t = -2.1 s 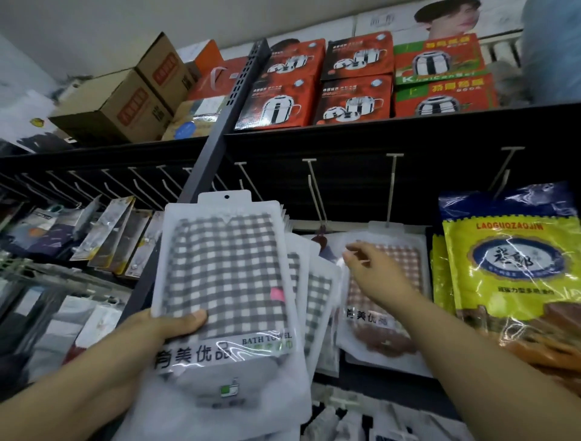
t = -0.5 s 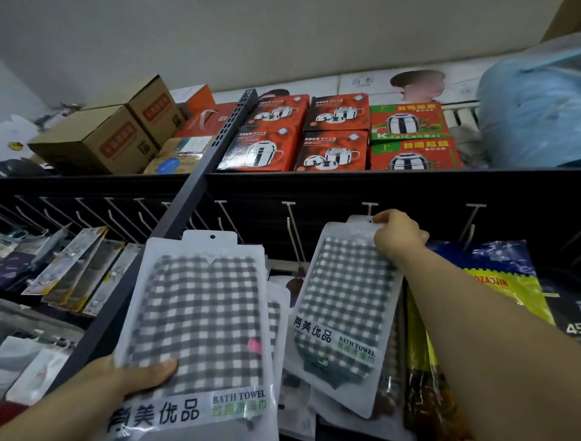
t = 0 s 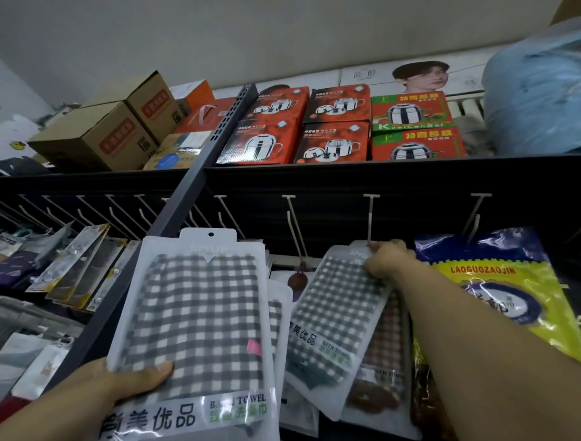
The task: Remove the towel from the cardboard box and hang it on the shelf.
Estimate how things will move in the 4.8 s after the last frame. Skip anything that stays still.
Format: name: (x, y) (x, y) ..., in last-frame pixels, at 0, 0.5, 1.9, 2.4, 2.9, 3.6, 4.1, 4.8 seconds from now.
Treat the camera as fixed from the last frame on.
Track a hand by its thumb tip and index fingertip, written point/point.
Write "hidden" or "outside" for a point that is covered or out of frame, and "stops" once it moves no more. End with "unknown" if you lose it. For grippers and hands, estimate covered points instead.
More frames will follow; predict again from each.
gray checked towel pack: hidden hidden hidden (344, 317) (365, 415) (365, 415) (365, 415) hidden
gray checked towel pack: hidden hidden hidden hidden (228, 360) (357, 299) (354, 302) (372, 329)

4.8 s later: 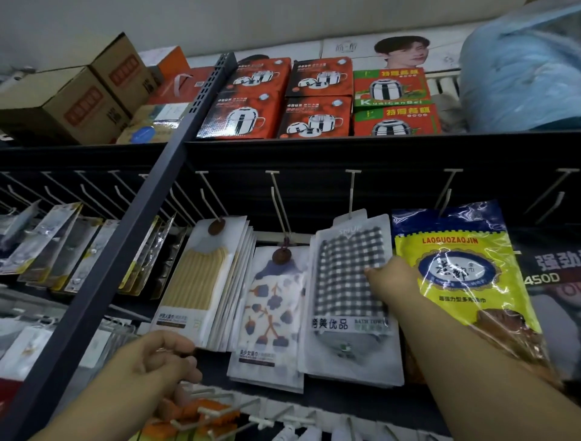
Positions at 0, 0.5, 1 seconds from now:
left hand: (190, 365)/(194, 357) (120, 421)/(123, 420) unknown
right hand: (367, 267)/(376, 270) (343, 280)/(359, 257) unknown

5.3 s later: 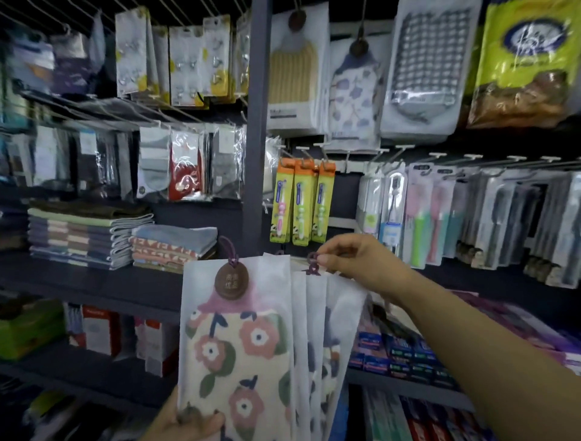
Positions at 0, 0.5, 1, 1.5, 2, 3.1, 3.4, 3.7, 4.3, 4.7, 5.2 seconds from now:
bunch of towel packs with pink floral front: hidden hidden (302, 234) (269, 156) (280, 106) (298, 66) (300, 65) (302, 61) (302, 61) (300, 60) (296, 63)
blue and orange patterned towel pack: hidden hidden (378, 194) (358, 144) (393, 119) (354, 88) (353, 78) (352, 71) (347, 73) (353, 80) (355, 85)

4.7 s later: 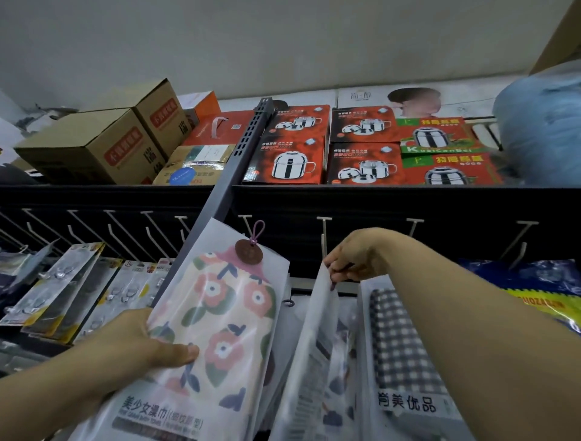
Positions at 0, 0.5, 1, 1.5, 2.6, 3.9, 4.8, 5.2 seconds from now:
bunch of towel packs with pink floral front: (213, 335) (207, 338) (210, 339) (206, 344) (205, 344) (199, 347) (185, 319) (194, 328)
blue and orange patterned towel pack: (307, 359) (304, 373) (322, 383) (320, 430) (327, 383) (308, 382) (263, 328) (274, 349)
right hand: (335, 267)/(322, 269) (334, 287)/(328, 285) (359, 292)/(351, 295) (358, 346)/(365, 336) (357, 273)/(365, 247) (332, 263)/(335, 260) (316, 236)/(322, 233) (322, 266)/(325, 255)

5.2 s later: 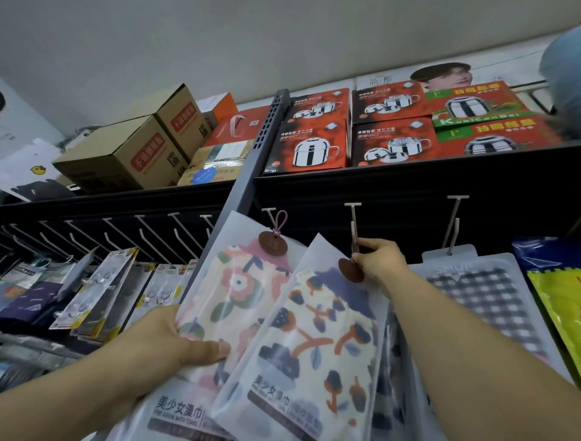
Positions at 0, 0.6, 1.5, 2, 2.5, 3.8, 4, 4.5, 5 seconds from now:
bunch of towel packs with pink floral front: (222, 323) (237, 342) (227, 340) (225, 336) (170, 330) hidden hidden hidden (101, 396)
blue and orange patterned towel pack: (309, 346) (365, 380) (357, 374) stops
blue and orange patterned towel pack: hidden hidden (327, 356) (317, 362) (301, 348) hidden hidden hidden outside
left hand: (228, 361)/(224, 343) (228, 356)/(228, 343) (215, 382)/(214, 361) (208, 374)/(211, 361) (151, 369)/(166, 340) unknown
right hand: (354, 256)/(356, 245) (316, 323)/(315, 289) (321, 285)/(320, 290) (302, 266)/(335, 254) (287, 297)/(262, 304) outside outside/(138, 440) (267, 301)/(254, 328) (388, 244)/(387, 250)

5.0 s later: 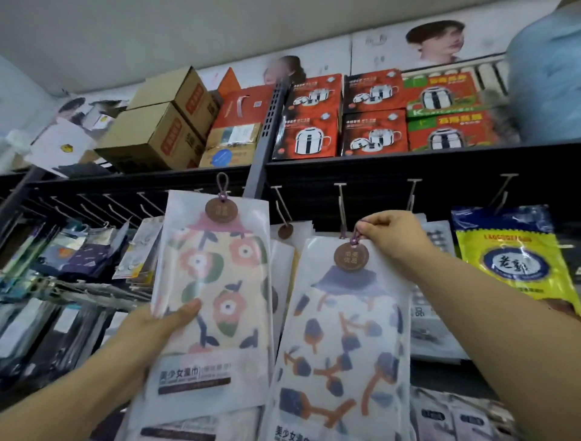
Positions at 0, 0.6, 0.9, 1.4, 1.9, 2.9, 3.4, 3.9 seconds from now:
bunch of towel packs with pink floral front: (213, 300) (265, 254) (262, 260) (266, 254) (267, 256) (261, 263) (263, 260) (261, 257)
blue and orange patterned towel pack: (340, 350) (336, 289) (328, 283) (335, 268) (337, 265) (331, 293) (336, 297) (342, 297)
left hand: (204, 307)/(208, 312) (260, 251)/(259, 259) (258, 257)/(255, 264) (261, 261)/(259, 268) (261, 263)/(256, 269) (260, 260)/(257, 267) (261, 260)/(256, 267) (256, 256)/(252, 262)
right hand: (357, 221)/(356, 224) (358, 204)/(360, 203) (346, 202)/(345, 201) (342, 198)/(340, 195) (341, 198)/(337, 192) (335, 264)/(349, 266) (354, 283)/(363, 277) (343, 288)/(361, 261)

